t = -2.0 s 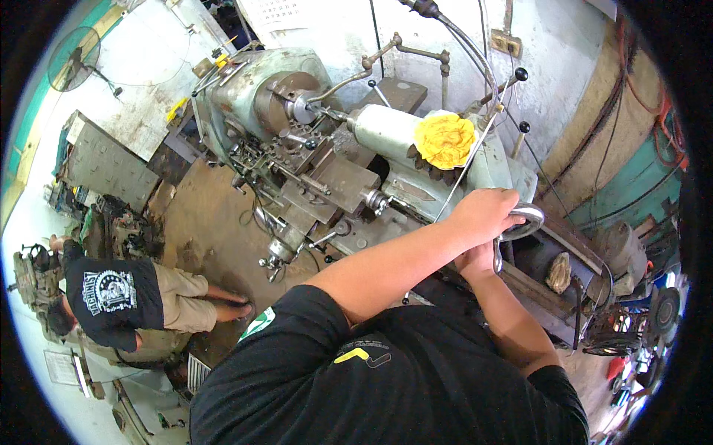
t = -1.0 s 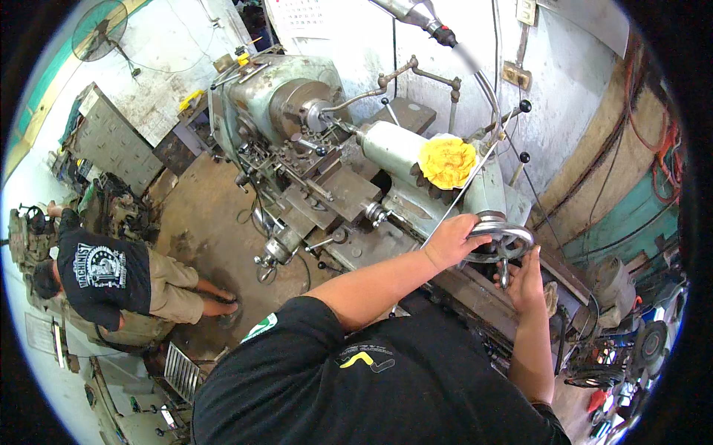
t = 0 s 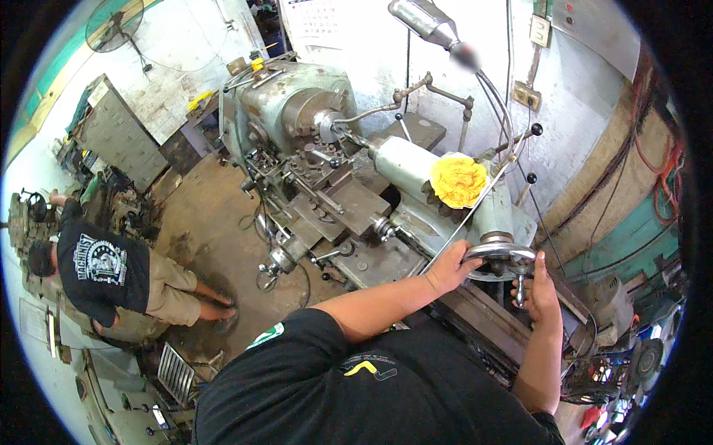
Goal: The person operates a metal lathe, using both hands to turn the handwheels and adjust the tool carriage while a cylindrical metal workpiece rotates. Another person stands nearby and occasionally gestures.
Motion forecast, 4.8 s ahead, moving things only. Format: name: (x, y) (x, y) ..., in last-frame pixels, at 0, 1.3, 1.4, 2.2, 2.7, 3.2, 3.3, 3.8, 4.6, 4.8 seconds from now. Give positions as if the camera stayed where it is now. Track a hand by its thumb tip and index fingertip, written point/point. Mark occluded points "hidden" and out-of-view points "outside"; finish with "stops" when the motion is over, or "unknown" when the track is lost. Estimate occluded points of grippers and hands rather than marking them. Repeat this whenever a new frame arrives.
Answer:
chrome tailstock handwheel: (500, 260) (512, 271) (513, 272) (511, 271) (511, 272) (500, 265) (499, 265) (501, 266) (501, 264) (507, 269)
left hand: (479, 260)/(470, 248) (382, 169)/(376, 167) (383, 171)/(377, 168) (389, 177)/(384, 174) stops
right hand: (542, 252)/(525, 262) (550, 251)/(542, 267) (550, 251)/(543, 266) (531, 256)/(548, 260) (530, 255)/(548, 259) (496, 258)/(535, 252) (495, 259)/(533, 252) (495, 262)/(533, 252) (476, 266)/(518, 251) (529, 241)/(553, 248)

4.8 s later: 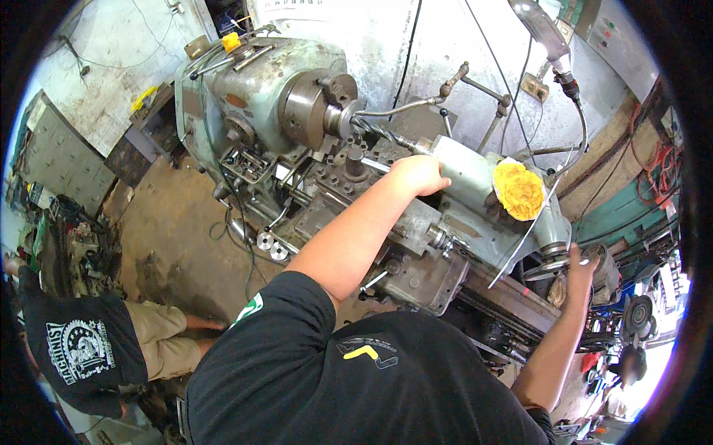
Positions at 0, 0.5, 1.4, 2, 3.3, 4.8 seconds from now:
chrome tailstock handwheel: (554, 267) (556, 268) (555, 268) (555, 268) (556, 266) (539, 260)
left hand: (448, 184)/(434, 178) (448, 184)/(435, 177) (448, 182)/(434, 178) (448, 182)/(435, 178) (446, 181)/(433, 176) (412, 154)/(402, 151)
right hand: (576, 245)/(587, 246) (592, 249)/(590, 250) (574, 252)/(571, 254) (560, 256)/(565, 255) (531, 264)/(548, 261) (501, 270)/(511, 264)

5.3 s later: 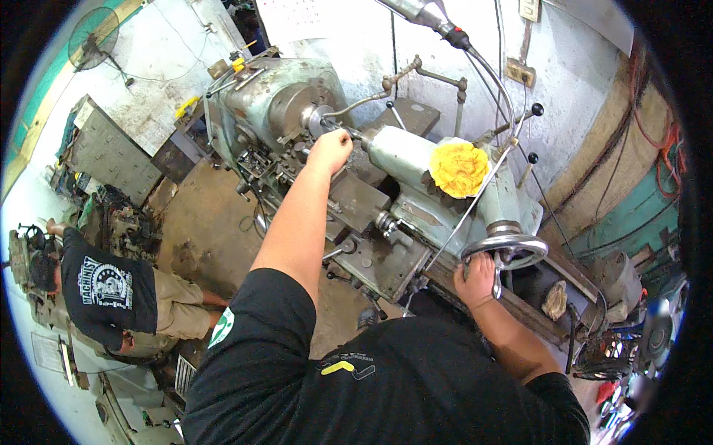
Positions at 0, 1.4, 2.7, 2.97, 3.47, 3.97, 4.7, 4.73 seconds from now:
right hand: (461, 268)/(472, 253) (486, 229)/(499, 235) (460, 250)/(487, 246) (458, 249)/(490, 246) (457, 251)/(488, 250) (466, 266)/(490, 253) (539, 229)/(531, 231) (538, 230)/(530, 231)

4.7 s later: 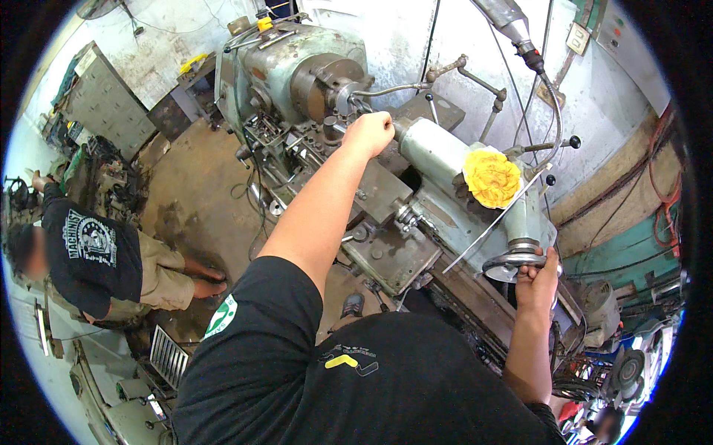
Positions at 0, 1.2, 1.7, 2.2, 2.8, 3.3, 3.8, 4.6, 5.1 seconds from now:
right hand: (552, 249)/(543, 248) (517, 243)/(521, 246) (490, 253)/(501, 255) (550, 282)/(544, 278) (563, 251)/(558, 251) (525, 247)/(532, 247) (527, 247)/(533, 246) (493, 253)/(511, 250) (491, 253)/(512, 249)

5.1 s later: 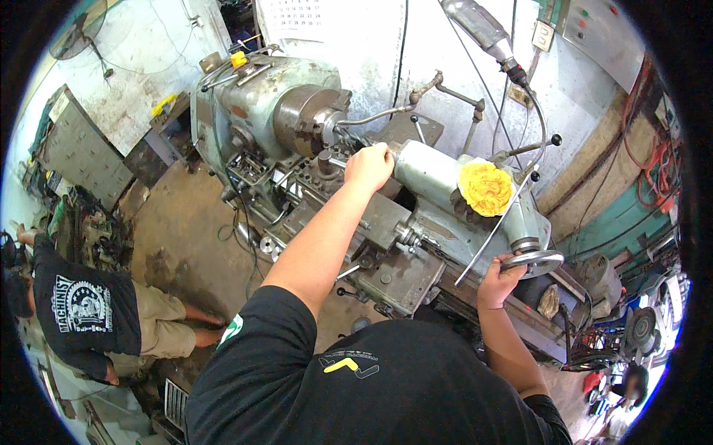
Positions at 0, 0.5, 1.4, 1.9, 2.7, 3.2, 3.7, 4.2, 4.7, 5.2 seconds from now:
left hand: (390, 155)/(383, 155) (389, 155)/(383, 155) (396, 178)/(388, 175) (396, 173)/(385, 172) (390, 170)/(379, 169) (388, 167)/(378, 165) (396, 167)/(385, 168) stops
right hand: (496, 260)/(514, 252) (493, 262)/(511, 253) (485, 266)/(489, 266) (486, 265)/(489, 263) (485, 274)/(491, 265) (558, 247)/(539, 246) (543, 243)/(533, 245) (541, 243)/(534, 244) (536, 250)/(531, 252) (515, 256)/(530, 260)

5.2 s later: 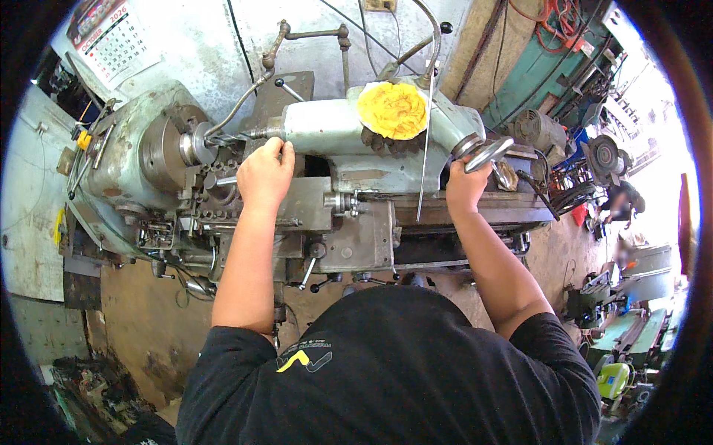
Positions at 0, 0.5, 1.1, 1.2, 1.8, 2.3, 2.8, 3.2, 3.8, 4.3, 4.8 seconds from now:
chrome tailstock handwheel: (486, 156) (480, 163) (479, 160) (478, 161) (472, 160) (469, 162) (475, 163) stops
right hand: (458, 160)/(475, 155) (464, 155)/(470, 149) (442, 172)/(460, 157) (441, 179)/(458, 162) (431, 179)/(453, 162) (493, 121)/(491, 130) (481, 128)/(482, 135) (484, 128)/(484, 137) (465, 144)/(471, 142) (459, 149)/(470, 144) (454, 153)/(465, 146)

